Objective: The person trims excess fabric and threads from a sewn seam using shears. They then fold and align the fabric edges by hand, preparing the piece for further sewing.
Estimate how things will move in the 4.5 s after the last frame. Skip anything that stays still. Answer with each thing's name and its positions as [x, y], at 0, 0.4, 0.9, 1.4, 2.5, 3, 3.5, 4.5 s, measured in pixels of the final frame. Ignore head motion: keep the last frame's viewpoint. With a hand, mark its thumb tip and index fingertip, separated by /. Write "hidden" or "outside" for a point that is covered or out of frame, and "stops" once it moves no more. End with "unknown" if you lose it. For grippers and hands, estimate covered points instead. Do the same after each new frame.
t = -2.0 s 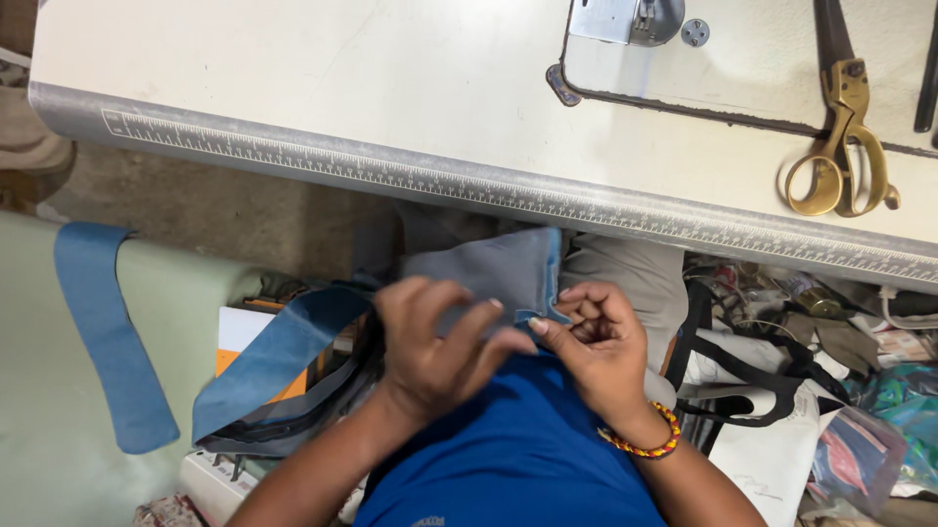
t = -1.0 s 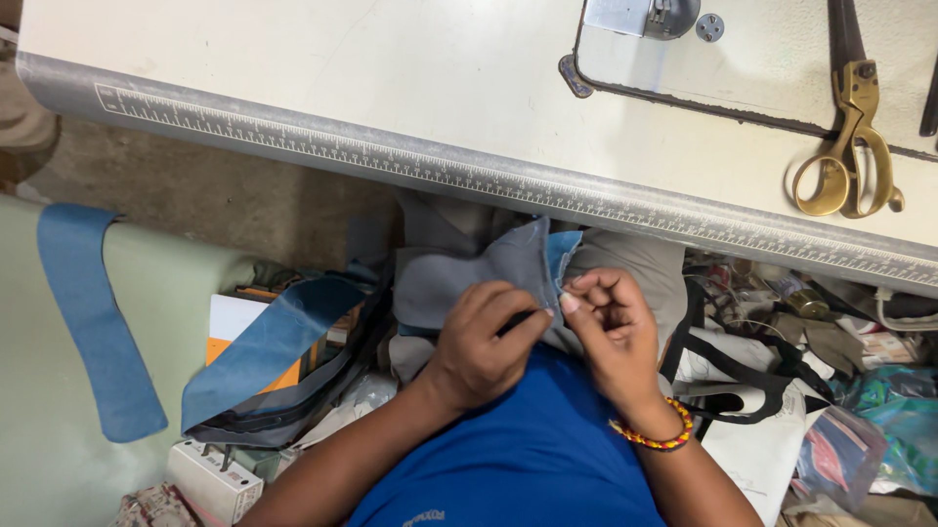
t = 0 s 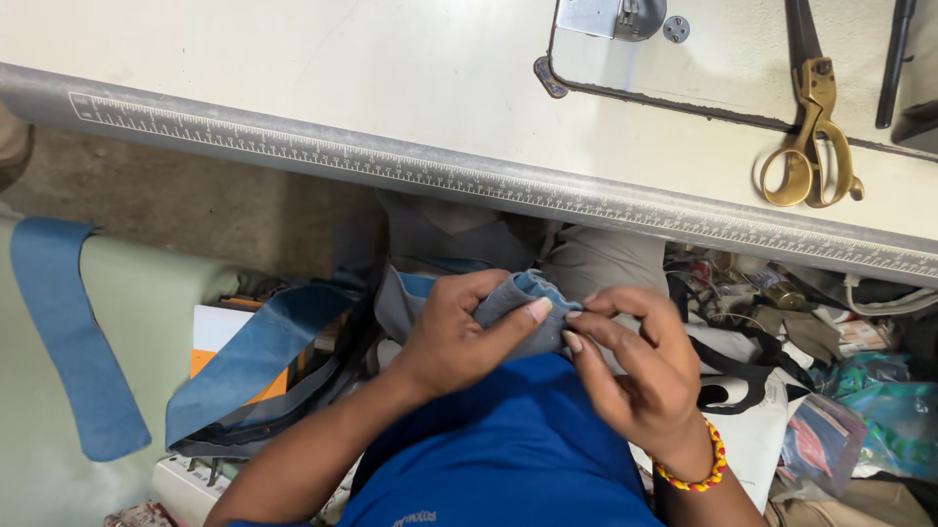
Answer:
grey and blue sewn fabric piece: [513, 307] [518, 301] [515, 292] [515, 288] [492, 282] [496, 278] [497, 284] [492, 345]
left hand: [539, 310]/[534, 317] [545, 301]/[532, 311] [533, 287]/[531, 286] [542, 291]/[532, 292] [483, 258]/[487, 272] [496, 264]/[496, 258] [500, 289]/[494, 253] [483, 384]/[458, 384]
right hand: [576, 334]/[582, 314] [572, 331]/[584, 314] [571, 304]/[570, 283] [574, 308]/[571, 315] [534, 289]/[537, 290] [535, 298]/[537, 276] [537, 310]/[552, 261] [508, 387]/[502, 359]

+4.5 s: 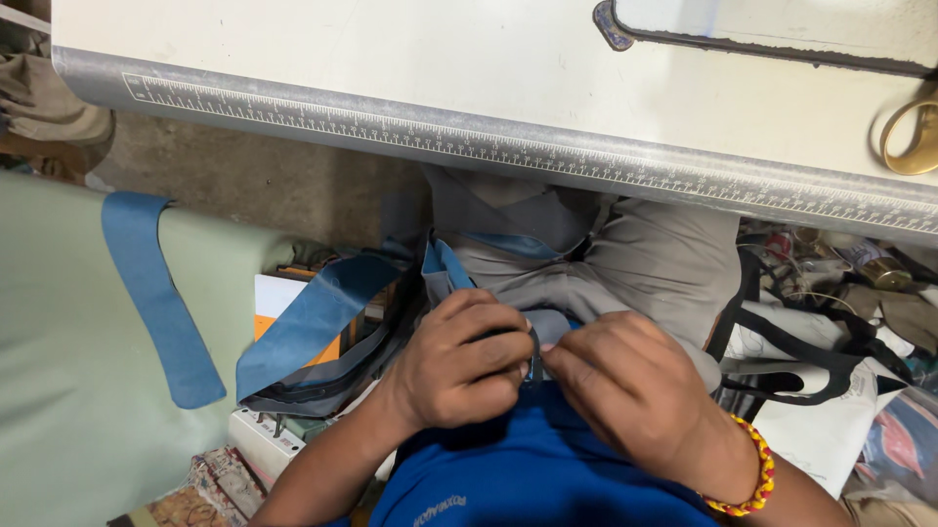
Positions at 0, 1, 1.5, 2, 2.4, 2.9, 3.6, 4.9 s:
grey and blue sewn fabric piece: [539, 334] [548, 349] [545, 362] [538, 359] [536, 354] [514, 293] [602, 272] [636, 274]
left hand: [530, 374]/[503, 374] [530, 375]/[505, 379] [524, 388]/[501, 382] [524, 380]/[506, 372] [519, 372]/[503, 364] [515, 310]/[506, 242] [508, 291]/[509, 248] [582, 287]/[573, 257]
right hand: [556, 378]/[551, 350] [580, 367]/[575, 351] [675, 346]/[671, 370] [564, 379]/[556, 354] [629, 302]/[642, 289] [549, 328]/[561, 280] [721, 314]/[788, 295] [729, 249]/[753, 186]

